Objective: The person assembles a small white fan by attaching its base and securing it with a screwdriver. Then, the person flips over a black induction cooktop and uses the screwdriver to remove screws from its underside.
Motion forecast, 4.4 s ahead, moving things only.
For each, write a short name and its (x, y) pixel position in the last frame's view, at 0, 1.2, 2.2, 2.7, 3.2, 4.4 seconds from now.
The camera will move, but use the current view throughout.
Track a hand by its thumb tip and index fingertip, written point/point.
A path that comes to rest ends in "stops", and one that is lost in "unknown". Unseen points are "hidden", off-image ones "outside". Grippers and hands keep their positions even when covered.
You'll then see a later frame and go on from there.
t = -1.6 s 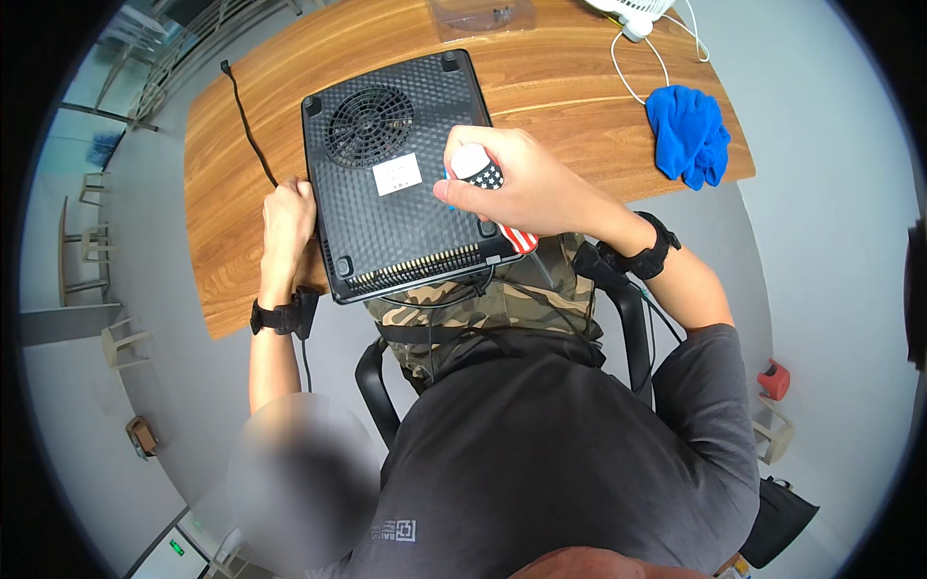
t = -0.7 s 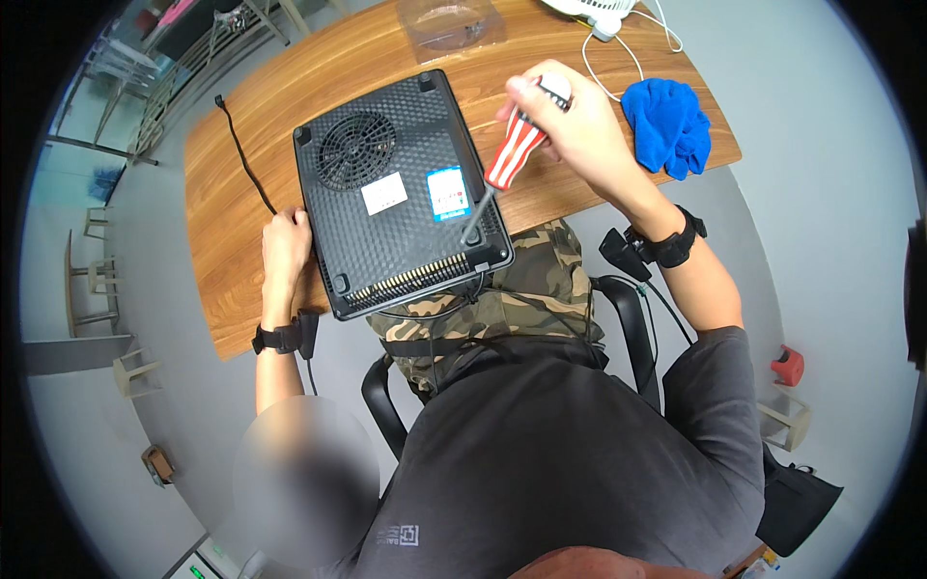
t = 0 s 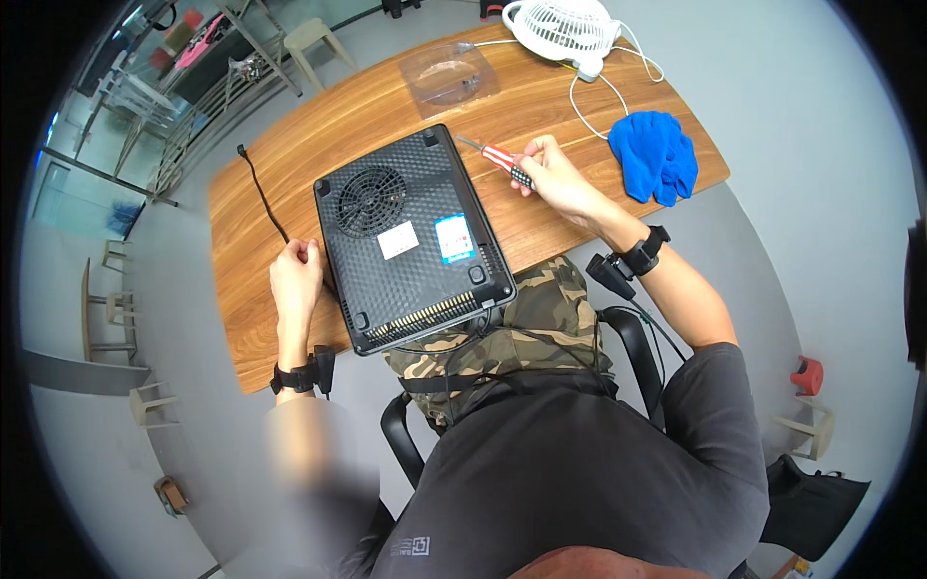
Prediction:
red and white flag-patterned screwdriver: (500, 159) (541, 164) stops
left hand: (313, 241)/(309, 256) (447, 250)/(437, 227) (535, 303)/(541, 243) (538, 305)/(538, 247) (529, 270)/(533, 217) (341, 275)/(324, 263)
right hand: (512, 156)/(523, 153) (437, 188)/(448, 148) (395, 255)/(398, 218) (383, 251)/(391, 227) (412, 251)/(406, 222) (464, 225)/(480, 197)

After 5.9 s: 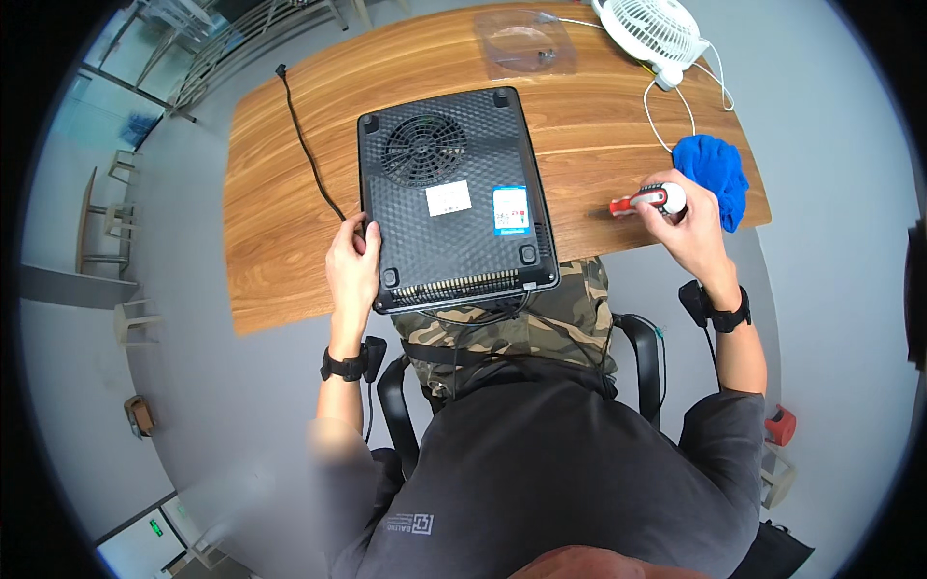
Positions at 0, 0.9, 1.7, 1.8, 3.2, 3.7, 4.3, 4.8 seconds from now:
red and white flag-patterned screwdriver: (640, 203) (599, 252) (581, 234) (580, 233) (581, 231) (582, 224) (588, 228) (593, 215)
left hand: (374, 225)/(363, 218) (377, 218)/(363, 210) (414, 195)/(401, 183) (404, 196)/(390, 186) (503, 217)/(501, 184) (601, 245)/(588, 209) (617, 248)/(582, 212) (618, 227)/(583, 196)
right hand: (639, 206)/(647, 190) (588, 267)/(606, 249) (566, 255)/(583, 236) (565, 253)/(582, 235) (563, 258)/(574, 233) (569, 252)/(564, 223) (576, 256)/(578, 217) (583, 246)/(591, 212)

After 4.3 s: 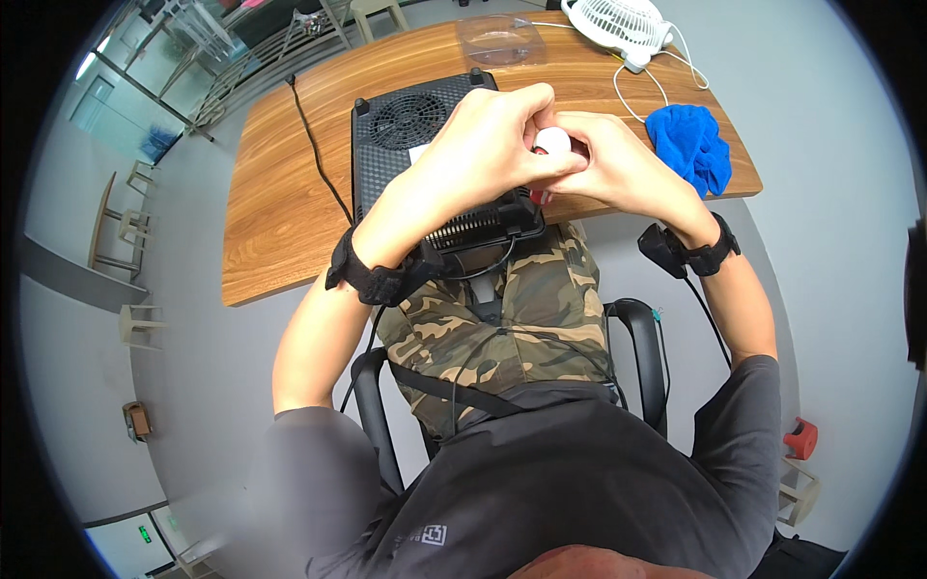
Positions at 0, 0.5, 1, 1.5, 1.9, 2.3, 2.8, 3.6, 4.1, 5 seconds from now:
left hand: (578, 165)/(537, 134) (577, 148)/(538, 122) (591, 147)/(548, 123) (568, 146)/(550, 126) (558, 137)/(535, 116) (569, 141)/(540, 117) (562, 135)/(534, 118) (570, 148)/(533, 128) (566, 153)/(534, 123) (559, 143)/(527, 120)
right hand: (539, 182)/(539, 149) (545, 172)/(552, 145) (550, 172)/(547, 134) (549, 170)/(541, 144) (550, 167)/(541, 135) (547, 162)/(553, 136) (541, 163)/(545, 135) (545, 172)/(555, 143) (541, 181)/(549, 151) (536, 174)/(552, 142)

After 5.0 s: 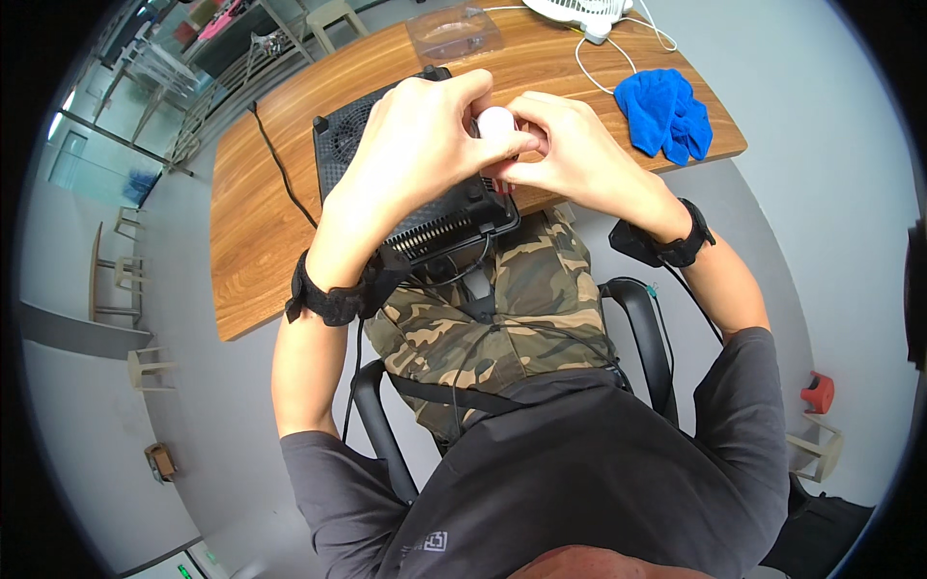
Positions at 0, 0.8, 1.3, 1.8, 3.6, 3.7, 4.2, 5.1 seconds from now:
left hand: (517, 132)/(478, 114) (531, 142)/(498, 116) (516, 135)/(478, 117) (519, 139)/(491, 118) (517, 148)/(471, 117) (523, 144)/(492, 108) (525, 140)/(473, 124) (491, 134)/(475, 95)
right hand: (498, 170)/(511, 132) (501, 184)/(504, 155) (499, 172)/(500, 136) (495, 176)/(496, 146) (485, 176)/(489, 129) (494, 178)/(492, 137) (499, 181)/(500, 155) (484, 170)/(485, 130)

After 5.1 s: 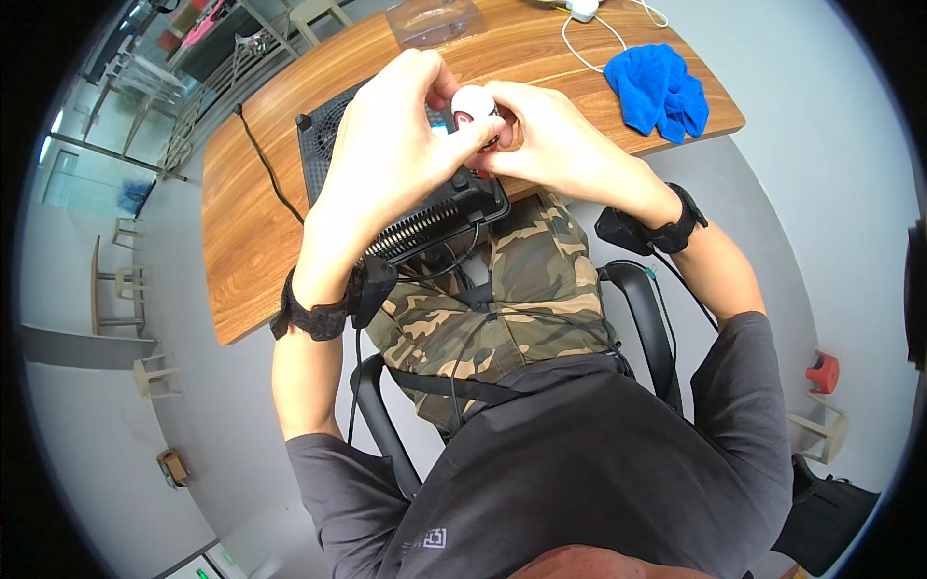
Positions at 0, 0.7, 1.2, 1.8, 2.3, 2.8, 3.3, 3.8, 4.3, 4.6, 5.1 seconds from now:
red and white flag-patterned screwdriver: (474, 116) (479, 117) (476, 116) (477, 119) (476, 120) (482, 119) (511, 114) (511, 139) (518, 136) (510, 142) (504, 140)
left hand: (482, 122)/(462, 82) (494, 125)/(479, 87) (485, 117)/(458, 92) (500, 126)/(461, 101) (503, 131)/(463, 99) (499, 125)/(484, 93) (471, 132)/(466, 115) (465, 189)/(467, 181) stops
right hand: (476, 161)/(476, 119) (483, 159)/(479, 121) (475, 161)/(479, 115) (478, 160)/(482, 127) (482, 163)/(488, 131) (472, 159)/(474, 119) (489, 128)/(497, 99) (494, 152)/(507, 130) (499, 152)/(514, 130) (493, 161)/(506, 135) (487, 162)/(500, 134)

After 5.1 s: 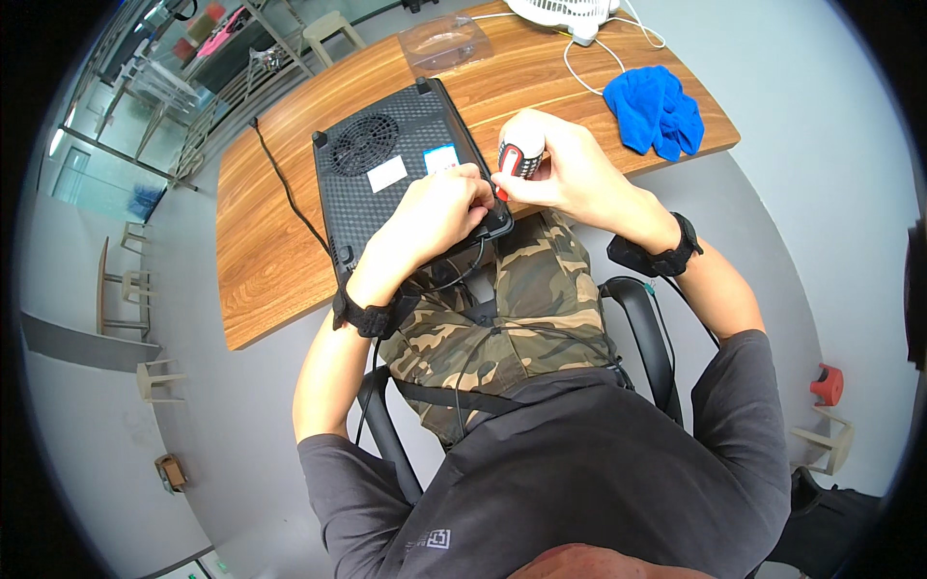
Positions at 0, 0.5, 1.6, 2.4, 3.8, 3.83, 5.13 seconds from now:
red and white flag-patterned screwdriver: (514, 164) (518, 163) (550, 156) (550, 155) (521, 191) (520, 193) (513, 145)
left hand: (480, 214)/(481, 204) (482, 215)/(483, 206) (494, 222)/(501, 217) (496, 222)/(502, 218) (459, 192)/(458, 185) (457, 193)/(455, 186) unknown
right hand: (498, 184)/(511, 157) (502, 184)/(512, 156) (534, 166)/(547, 147) (534, 166)/(546, 145) (516, 211)/(519, 193) (513, 213)/(517, 196) (484, 147)/(504, 130)

